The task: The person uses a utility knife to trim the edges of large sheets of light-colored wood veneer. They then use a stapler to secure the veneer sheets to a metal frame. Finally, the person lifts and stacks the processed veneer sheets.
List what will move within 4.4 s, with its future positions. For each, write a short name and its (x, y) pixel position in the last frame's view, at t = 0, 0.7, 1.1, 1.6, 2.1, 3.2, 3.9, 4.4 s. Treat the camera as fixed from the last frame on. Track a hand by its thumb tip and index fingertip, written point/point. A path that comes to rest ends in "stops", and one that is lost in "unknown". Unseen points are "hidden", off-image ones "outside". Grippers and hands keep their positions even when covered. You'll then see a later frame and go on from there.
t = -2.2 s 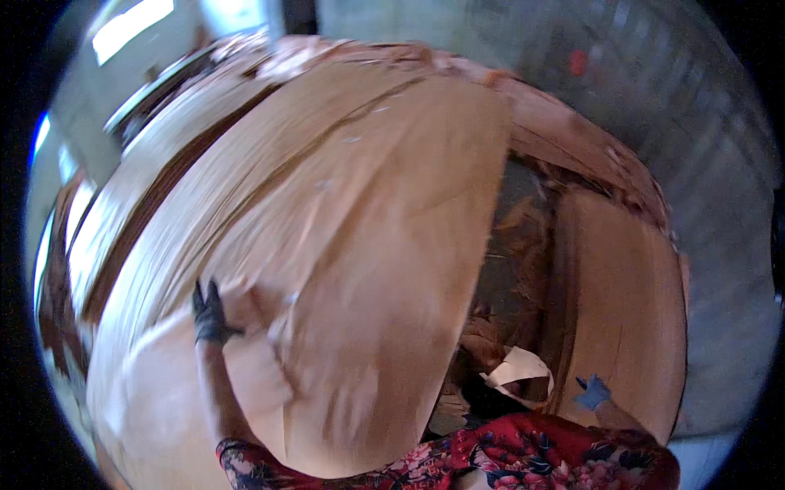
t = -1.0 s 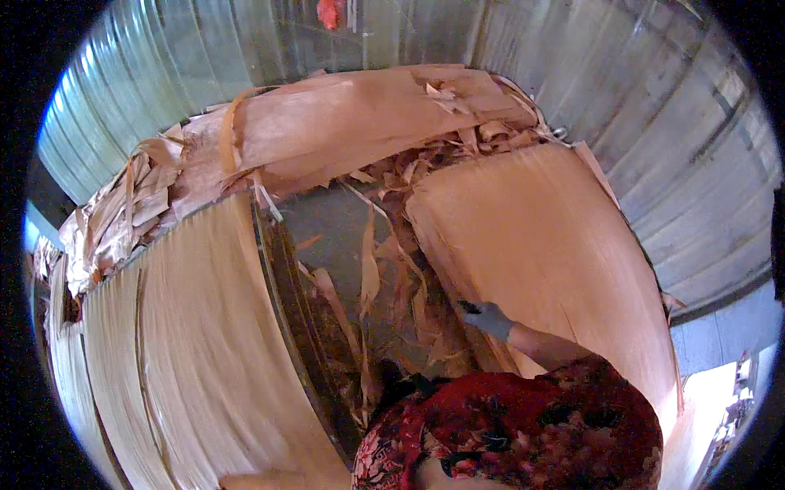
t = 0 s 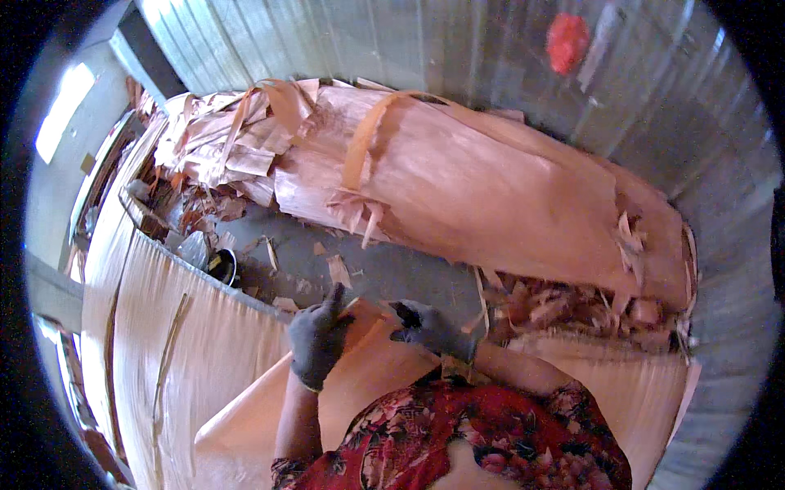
narrow veneer offcut: (343, 380) (314, 124) (368, 89) (324, 82) (256, 56) (249, 80) (246, 104) (203, 112)
dark utility knife: (406, 316) (465, 185) (445, 156) (408, 57) (302, 71) (259, 60) (250, 104) (215, 156)
left hand: (351, 323)/(343, 288) (467, 136)/(458, 134) (461, 106)/(463, 96) (328, 135)/(314, 108) (261, 98)/(263, 102) (202, 206)/(202, 212) (211, 205)/(213, 222) (223, 215)/(226, 229)
right hand: (401, 340)/(399, 313) (451, 186)/(447, 188) (440, 138)/(438, 140) (395, 64)/(399, 64) (303, 75)/(300, 72) (259, 59)/(261, 58) (248, 111)/(255, 110) (210, 168)/(213, 172)

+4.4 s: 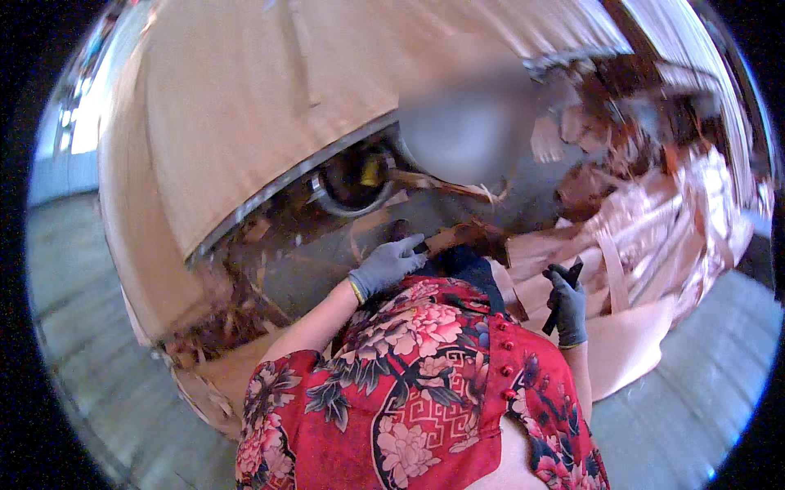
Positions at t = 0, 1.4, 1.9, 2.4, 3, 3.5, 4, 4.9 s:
large wood veneer sheet: (294, 80) (294, 80) (223, 29) outside outside outside outside outside
long thin bamboo stick: (298, 43) outside outside outside (449, 134) (466, 130) hidden hidden
dark utility knife: (563, 298) (522, 160) (524, 170) (526, 179) (481, 161) (482, 139) (524, 101) (703, 80)
left hand: (423, 262)/(420, 236) (225, 270)/(203, 283) (183, 225)/(179, 234) (188, 190)/(193, 184) (462, 15)/outside (490, 52)/(482, 32) (277, 206)/(272, 195) (575, 96)/(573, 101)
right hand: (557, 273)/(553, 267) (496, 140)/(493, 133) (518, 182)/(521, 176) (510, 179)/(506, 178) (470, 170)/(467, 156) (469, 155)/(474, 124) (506, 99)/(505, 100) (699, 63)/(698, 70)

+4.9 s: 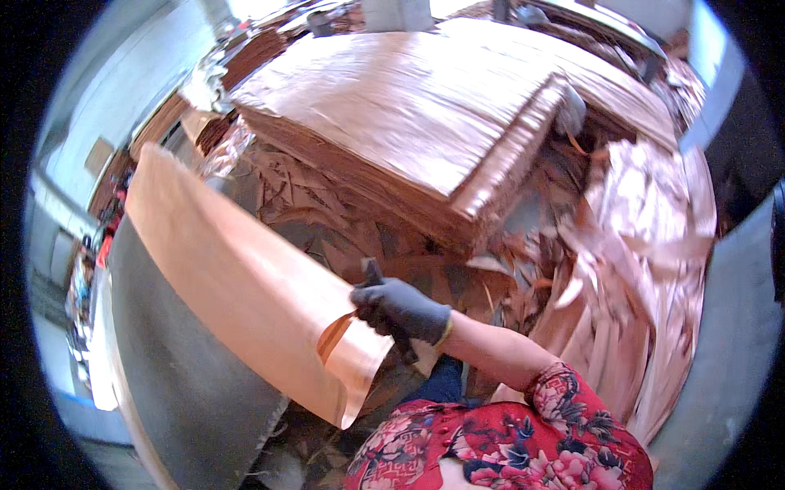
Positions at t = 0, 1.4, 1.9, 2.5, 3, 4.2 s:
large wood veneer sheet: (251, 276) (397, 69) (420, 58) (417, 64) (410, 77) (440, 112)
dark utility knife: (386, 306) (533, 71) (530, 73) (536, 77) (534, 78) (541, 78)
left hand: (341, 407)/(354, 399) (389, 197)/(385, 201) (424, 178)/(419, 183) (434, 183)/(428, 189) (439, 194)/(434, 201) (450, 193)/(456, 197)
right hand: (355, 299)/(363, 311) (520, 63)/(519, 66) (527, 72)/(522, 69) (535, 81)/(530, 76) (533, 82)/(529, 78) (535, 79)/(537, 81)

